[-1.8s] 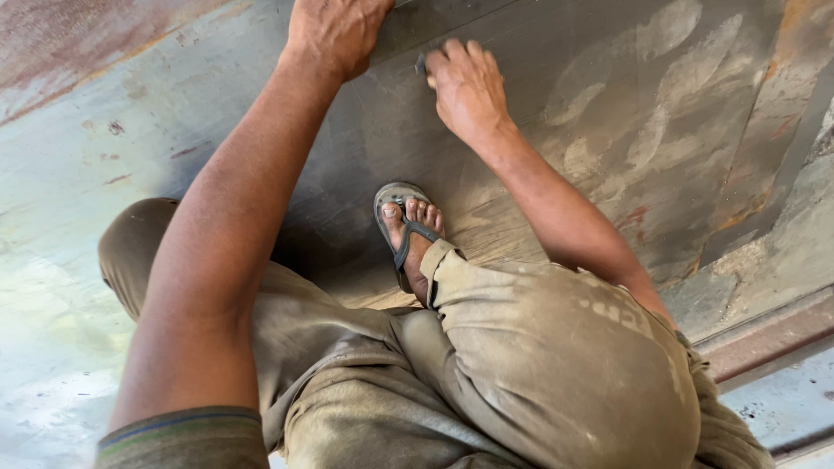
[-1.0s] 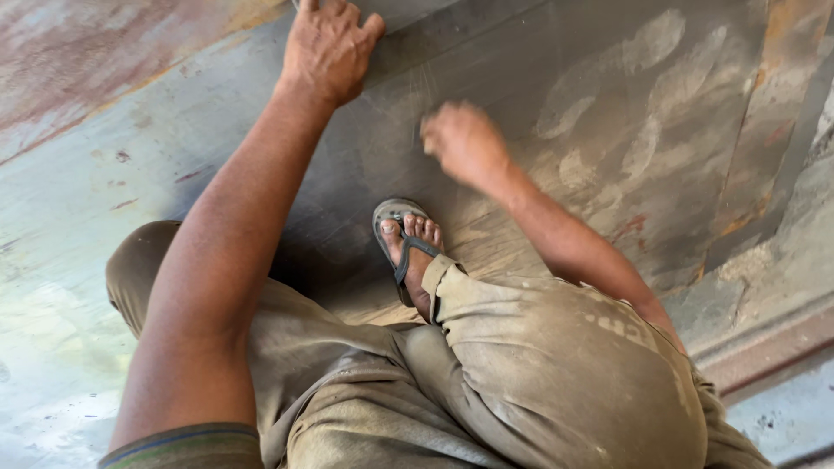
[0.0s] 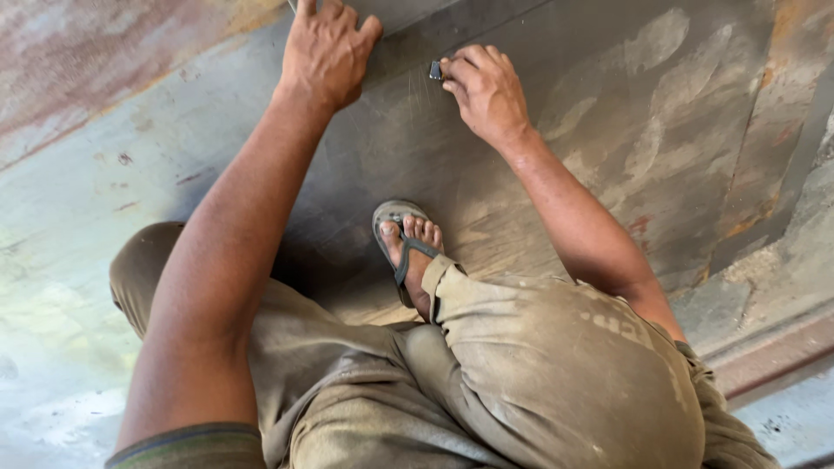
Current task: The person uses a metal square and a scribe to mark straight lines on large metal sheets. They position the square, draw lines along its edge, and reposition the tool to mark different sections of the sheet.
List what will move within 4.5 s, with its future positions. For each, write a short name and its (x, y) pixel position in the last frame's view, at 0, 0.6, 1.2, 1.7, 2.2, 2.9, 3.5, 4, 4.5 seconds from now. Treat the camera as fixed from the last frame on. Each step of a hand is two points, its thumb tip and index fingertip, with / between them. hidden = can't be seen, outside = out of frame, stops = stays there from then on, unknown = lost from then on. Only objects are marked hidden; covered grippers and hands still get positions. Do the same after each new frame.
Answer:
L-shaped metal square: (430, 34) (428, 37) (434, 33) (454, 26) (465, 18) (459, 19) (464, 24) (472, 17) outside
small black and yellow scribe: (438, 70) (450, 69) (447, 62) (453, 83) (457, 73) (463, 58) (467, 54) outside outside
left hand: (353, 51)/(361, 35) (349, 57)/(368, 31) (343, 59)/(360, 36) (343, 51)/(353, 40) (340, 45)/(356, 37) (339, 48)/(357, 36) (342, 49)/(356, 41) (339, 55)/(357, 40) (383, 68)/(362, 15)
right hand: (450, 83)/(447, 67) (456, 95)/(458, 78) (450, 74)/(455, 62) (460, 102)/(459, 90) (467, 110)/(464, 100) (478, 74)/(477, 65) (473, 64)/(472, 52) (535, 43)/outside outside

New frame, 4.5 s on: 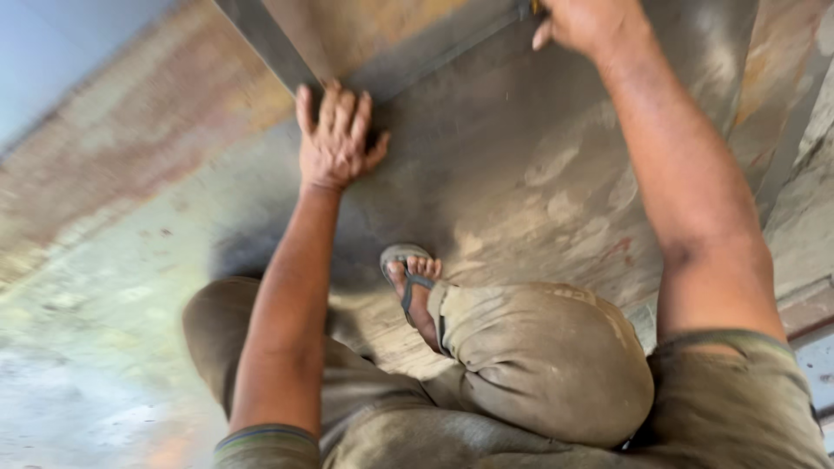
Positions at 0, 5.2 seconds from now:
L-shaped metal square: (437, 56) (553, 45)
small black and yellow scribe: (532, 8) (505, 113)
left hand: (386, 137)/(365, 97) (459, 80)/(481, 59)
right hand: (535, 35)/(541, 12) (515, 120)/(511, 108)

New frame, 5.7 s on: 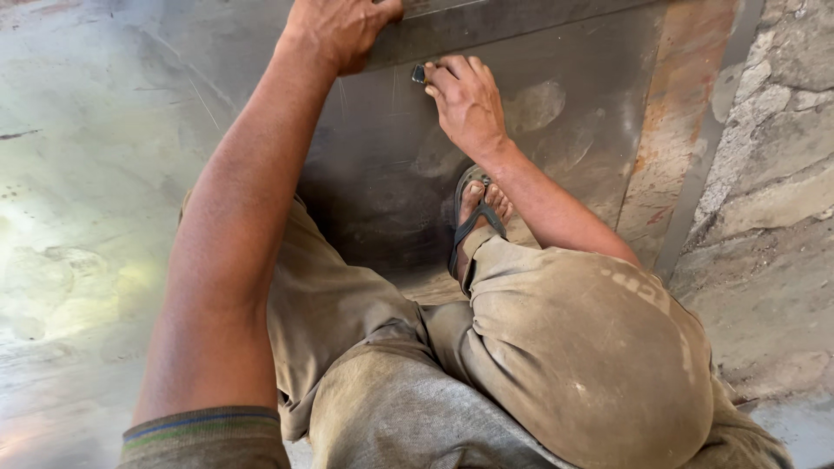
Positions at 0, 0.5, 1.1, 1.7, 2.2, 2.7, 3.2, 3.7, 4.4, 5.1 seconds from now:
L-shaped metal square: (469, 25) (465, 17) (462, 20) (486, 3) (493, 15) (482, 22) stops
small black and yellow scribe: (421, 74) (416, 74) (417, 72) (692, 44) outside outside (651, 12) (641, 34) (640, 38) (633, 84)
left hand: (365, 25)/(393, 10) (360, 33)/(390, 10) (365, 26)/(386, 8) (344, 49)/(373, 7) (355, 36)/(385, 3) (545, 10)/outside (540, 25)/outside (549, 20)/outside stops
right hand: (428, 90)/(425, 76) (433, 96)/(429, 82) (430, 101)/(427, 80) (659, 83)/(690, 58) outside unknown

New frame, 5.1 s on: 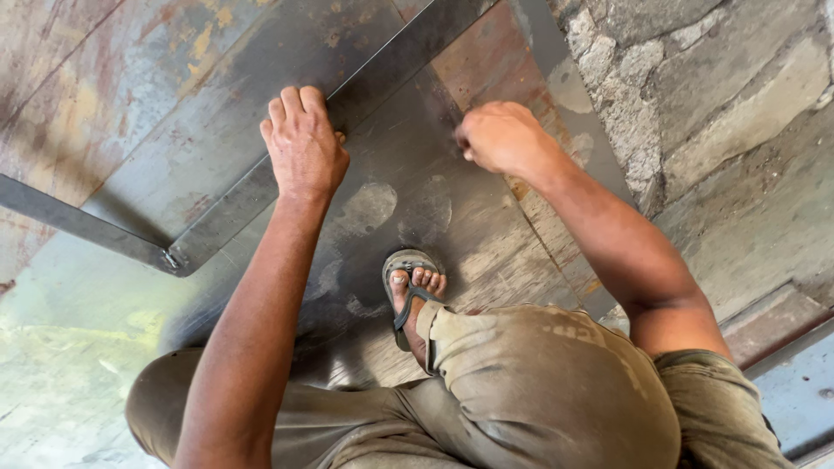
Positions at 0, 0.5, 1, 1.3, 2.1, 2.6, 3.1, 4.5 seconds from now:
L-shaped metal square: (258, 190) (259, 187) (251, 190) (253, 197) (298, 203) (275, 419) outside outside
small black and yellow scribe: (460, 135) (433, 75) (358, 88) (377, 92) (523, 185) (322, 422) hidden outside
left hand: (335, 135)/(315, 105) (338, 138)/(317, 107) (329, 117)/(325, 108) (318, 167)/(305, 145) (293, 384)/(252, 391) (303, 423)/(260, 409) outside outside
right hand: (462, 121)/(461, 111) (448, 95)/(444, 81) (391, 104)/(376, 72) (393, 111)/(390, 86) (467, 252)/(464, 213) (353, 433)/(331, 421) outside outside

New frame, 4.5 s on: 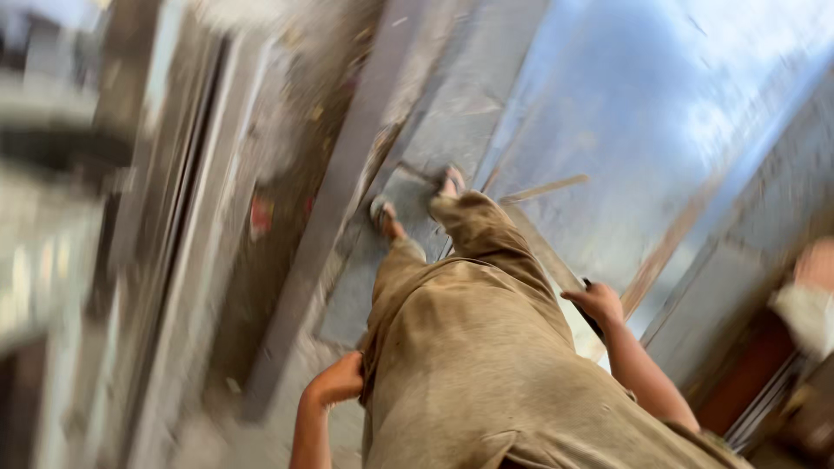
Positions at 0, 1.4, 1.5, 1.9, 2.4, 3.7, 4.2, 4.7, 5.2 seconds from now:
L-shaped metal square: (537, 244) outside outside outside outside outside stops
small black and yellow scribe: (586, 284) hidden hidden hidden outside outside outside outside outside
left hand: (372, 383)/(380, 373) outside outside outside outside outside outside outside outside
right hand: (560, 294)/(584, 307) outside/(719, 12) outside outside outside outside outside outside outside

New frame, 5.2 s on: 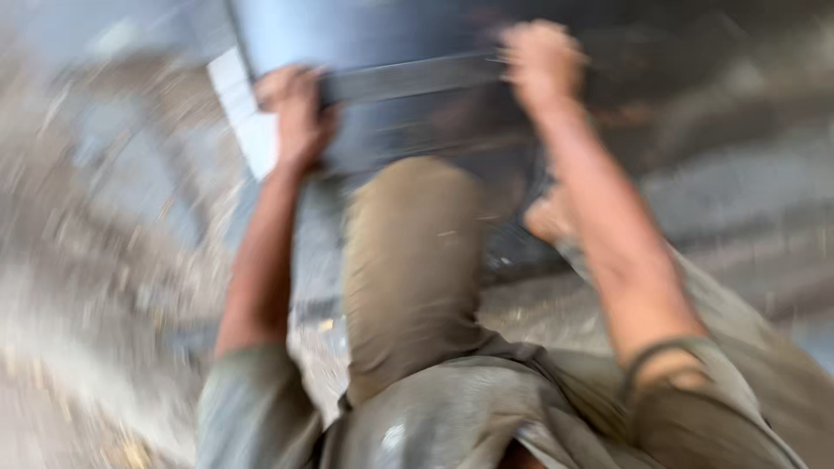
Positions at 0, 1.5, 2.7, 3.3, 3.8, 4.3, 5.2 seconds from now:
L-shaped metal square: (384, 81) (444, 48) (446, 51) (445, 55) outside outside outside
small black and yellow scribe: (503, 55) (600, 39) hidden (558, 33) outside outside outside
left hand: (339, 104)/(324, 62) (414, 74)/(404, 40) (416, 74)/(410, 36) (413, 82)/(404, 45) outside (504, 12)/outside (492, 13)/outside
right hand: (520, 40)/(524, 57) (593, 51)/(604, 39) (576, 131)/(572, 123) (515, 32)/(515, 34) unknown

